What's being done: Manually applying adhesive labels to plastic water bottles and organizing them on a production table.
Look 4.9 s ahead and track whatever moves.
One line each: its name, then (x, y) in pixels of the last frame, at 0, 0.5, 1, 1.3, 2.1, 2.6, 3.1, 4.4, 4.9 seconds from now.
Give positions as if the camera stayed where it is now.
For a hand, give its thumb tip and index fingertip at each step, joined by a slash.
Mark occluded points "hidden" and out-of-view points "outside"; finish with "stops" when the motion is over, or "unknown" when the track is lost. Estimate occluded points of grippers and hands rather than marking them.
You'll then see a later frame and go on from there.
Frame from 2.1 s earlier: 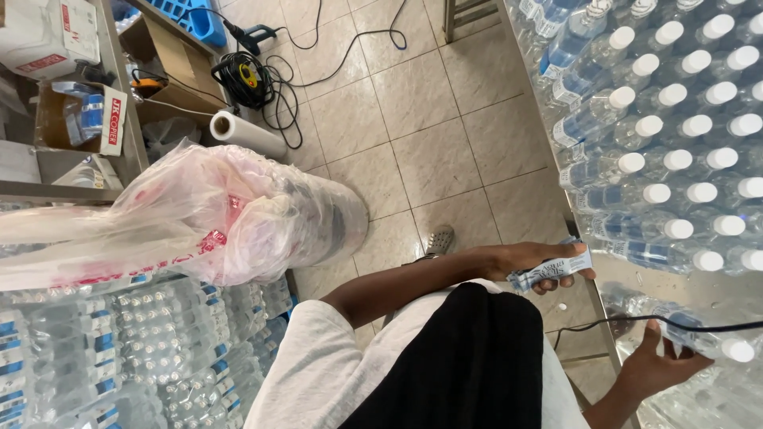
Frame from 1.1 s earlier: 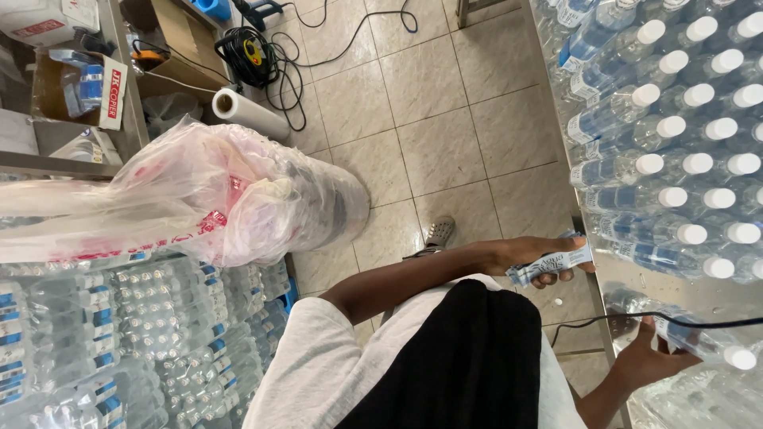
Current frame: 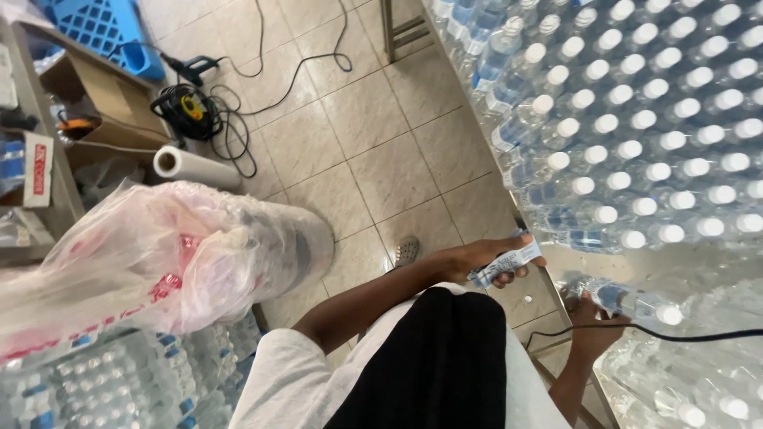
stack of blue and white labels: (505, 262) (506, 262) (496, 251) (486, 254) (508, 244) (508, 239) (527, 226) (613, 247) (603, 234)
clear water bottle with white cap: (632, 303) (625, 302) (621, 302) (626, 302) outside outside stops
clear water bottle with white cap: hidden hidden hidden hidden hidden hidden hidden (759, 290) (731, 290)
single blue and white label: hidden hidden hidden hidden hidden hidden hidden (670, 269) (726, 287)
left hand: (529, 237)/(546, 264) (530, 234)/(539, 266) (517, 224)/(529, 257) (508, 227)/(517, 261) (530, 220)/(538, 247) (524, 212)/(533, 237) (544, 199)/(554, 227) (656, 235)/(642, 273) (643, 217)/(629, 257)
right hand: (589, 290)/(609, 299) (581, 289)/(605, 300) (578, 295)/(606, 304) (584, 290)/(612, 301) (723, 243)/(748, 247) outside outside (691, 281)/(722, 278) (721, 302)/(749, 309)

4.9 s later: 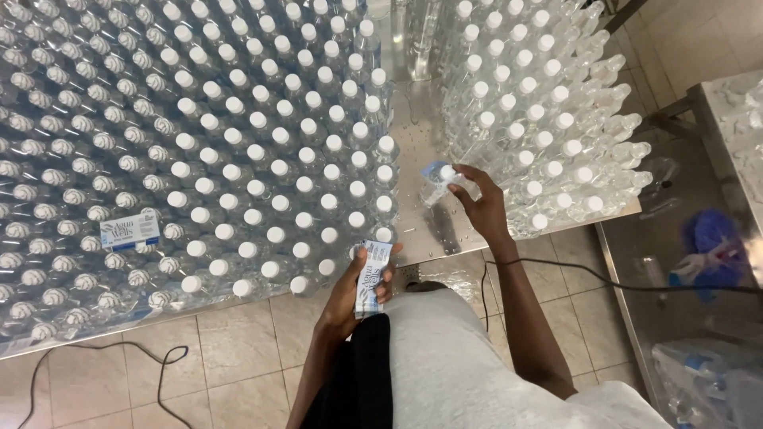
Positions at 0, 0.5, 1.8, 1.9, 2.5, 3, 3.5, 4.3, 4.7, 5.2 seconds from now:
stack of blue and white labels: (372, 278) (369, 278) (347, 285) (350, 283) (363, 284) (385, 288) (383, 283) (380, 278) (375, 278) (364, 289)
clear water bottle with white cap: (439, 182) (439, 185) (396, 132) stops
clear water bottle with white cap: hidden hidden (474, 132) (471, 133) (440, 191) (439, 200) (439, 200) (443, 200) (442, 202) (422, 162)
single blue and white label: hidden hidden hidden hidden hidden (392, 265) (445, 198) (444, 198) (441, 203) hidden
left hand: (361, 250)/(399, 250) (357, 251)/(392, 250) (328, 261)/(367, 247) (332, 260)/(370, 248) (345, 256)/(386, 253) (378, 256)/(411, 260) (371, 254)/(409, 259) (367, 251)/(404, 253) (362, 252)/(399, 251) (350, 261)/(388, 265)
right hand: (450, 185)/(457, 168) (434, 199)/(459, 169) (440, 152)/(432, 127) (476, 143)/(465, 114) (444, 202)/(440, 164) (391, 257)/(393, 245) (457, 186)/(456, 178) (438, 217)/(461, 180) (427, 221)/(443, 204) (427, 161)/(433, 171)

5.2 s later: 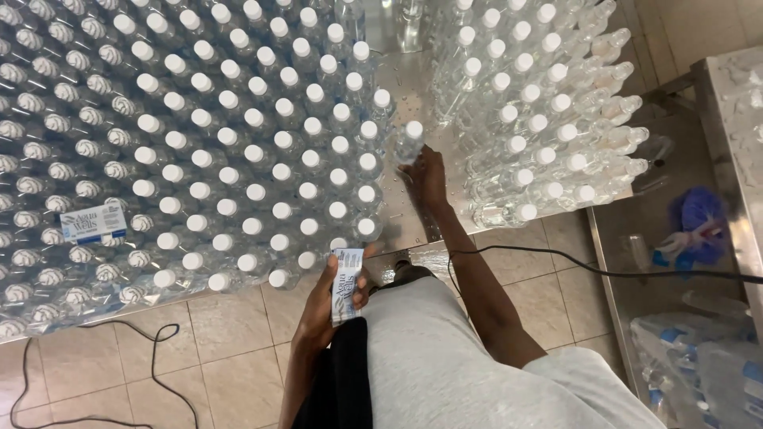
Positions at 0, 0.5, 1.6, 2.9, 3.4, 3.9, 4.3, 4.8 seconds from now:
stack of blue and white labels: (346, 284) (343, 296) (382, 311) (430, 310) (431, 312) (424, 319) (405, 322) (372, 343)
clear water bottle with white cap: hidden hidden (443, 203) (443, 203) (447, 209) (447, 204) (442, 200) (426, 193)
single blue and white label: hidden hidden (388, 289) (448, 196) (449, 201) (448, 203) (439, 202) (424, 194)
left hand: (330, 256)/(371, 258) (332, 269)/(373, 262) (375, 281)/(402, 297) (411, 293)/(438, 280) (412, 293)/(437, 280) (406, 300)/(427, 285) (386, 303)/(415, 289) (350, 326)/(381, 307)
right hand: (414, 144)/(421, 153) (454, 93)/(473, 52) (391, 298)/(387, 267) (463, 180)/(467, 173) (460, 214)/(463, 196) (445, 219)/(466, 178) (428, 220)/(447, 188) (414, 210)/(427, 190)

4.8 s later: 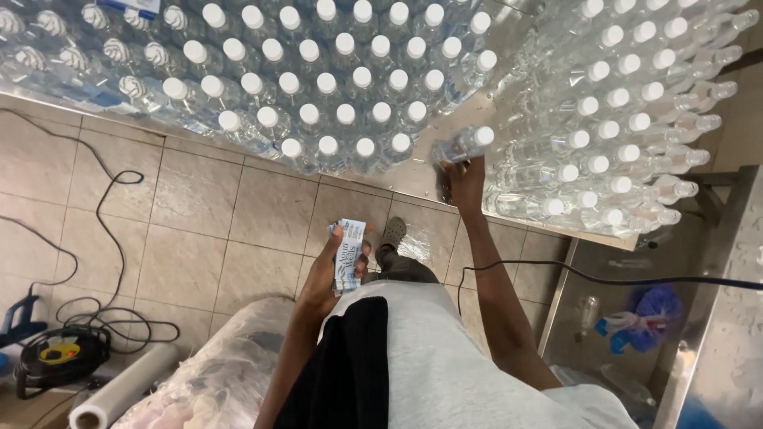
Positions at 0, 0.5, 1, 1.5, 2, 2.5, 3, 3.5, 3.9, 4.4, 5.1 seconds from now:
stack of blue and white labels: (348, 254) (345, 247) (404, 239) (413, 240) (408, 242) (393, 233) (387, 240) (371, 240) (369, 241) (393, 240) (398, 241)
clear water bottle with white cap: (464, 145) (461, 107) stops
clear water bottle with white cap: hidden hidden (506, 202) (473, 182) (473, 178) (472, 180) (463, 176) (458, 171) (433, 135) stops
clear water bottle with white cap: hidden hidden hidden hidden hidden hidden hidden hidden hidden (541, 179) (474, 183)
single blue and white label: hidden hidden hidden hidden (438, 219) (477, 177) (461, 175) (452, 172) hidden hidden hidden
left hand: (337, 227)/(370, 227) (336, 218)/(369, 218) (407, 211)/(434, 227) (416, 208)/(442, 231) (415, 207)/(435, 235) (396, 202)/(421, 222) (389, 201)/(412, 232) (369, 207)/(396, 225) (367, 212)/(397, 220) (398, 211)/(424, 223) (404, 209)/(432, 230)
right hand: (441, 158)/(462, 146) (473, 167)/(500, 143) (499, 202)/(528, 173) (459, 187)/(487, 158) (455, 205)/(464, 190) (486, 188)/(497, 168) (445, 187)/(484, 164) (440, 186)/(465, 170) (417, 154)/(462, 128) (524, 177)/(559, 154) (422, 225)/(436, 188)

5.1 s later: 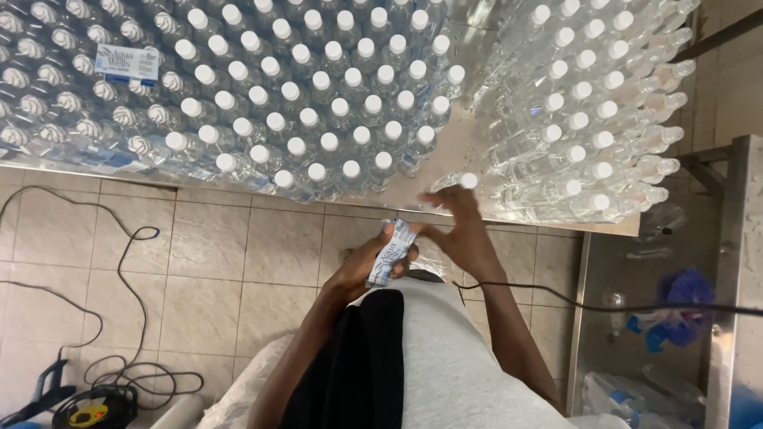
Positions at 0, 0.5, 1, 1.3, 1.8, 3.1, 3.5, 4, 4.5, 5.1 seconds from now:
stack of blue and white labels: (391, 253) (394, 254) (386, 251) (386, 253) (377, 255) (370, 259) (395, 262) (396, 258) (406, 264) (395, 255)
clear water bottle with white cap: (453, 186) (453, 186) (452, 189) (450, 189) (451, 191) (406, 178) stops
clear water bottle with white cap: hidden hidden hidden hidden hidden hidden (520, 149) (456, 186) stops
single blue and white label: hidden (451, 202) (462, 181) (462, 183) (450, 192) hidden hidden hidden hidden hidden
single blue and white label: hidden hidden hidden hidden hidden hidden hidden hidden (423, 242) (468, 181)
left hand: (391, 220)/(422, 238) (397, 223)/(425, 242) (384, 218)/(410, 242) (387, 218)/(407, 245) (373, 220)/(397, 249) (367, 231)/(395, 234) (392, 233)/(423, 240) (387, 223)/(428, 249) (409, 225)/(438, 250) (392, 226)/(425, 238)
right hand: (412, 235)/(420, 198) (466, 190)/(474, 185) (463, 202)/(480, 175) (451, 193)/(482, 170) (435, 204)/(464, 181) (484, 187)/(507, 166) (508, 155)/(529, 124) (454, 196)/(461, 164) (422, 242)/(427, 217) (483, 187)/(490, 176)

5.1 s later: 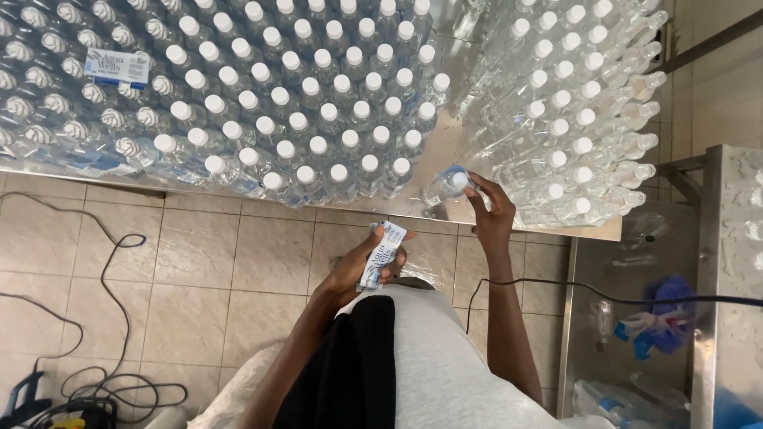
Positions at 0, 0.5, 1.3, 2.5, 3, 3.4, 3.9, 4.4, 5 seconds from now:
stack of blue and white labels: (380, 255) (375, 255) (352, 262) (366, 258) (391, 252) (385, 257) stops
clear water bottle with white cap: (445, 188) (441, 189) (443, 165) (430, 150) stops
clear water bottle with white cap: hidden hidden hidden (474, 156) (462, 185) stops
single blue and white label: (452, 182) (447, 187) (440, 168) hidden hidden hidden hidden hidden hidden
single blue and white label: hidden hidden hidden hidden (400, 235) (441, 210) (485, 186) (503, 160) (473, 177)
left hand: (377, 226)/(411, 238) (369, 221)/(402, 249) (342, 231)/(379, 240) (359, 227)/(394, 235) (392, 220)/(420, 237) (386, 226)/(415, 244) (371, 225)/(400, 242) (378, 225)/(405, 245) (379, 225)/(407, 243)
right hand: (466, 188)/(473, 177) (437, 197)/(476, 167) (427, 181)/(450, 159) (467, 168)/(486, 132) (403, 238)/(407, 208) (448, 201)/(456, 191) (502, 183)/(505, 171) (508, 166)/(521, 159) (469, 192)/(485, 168)

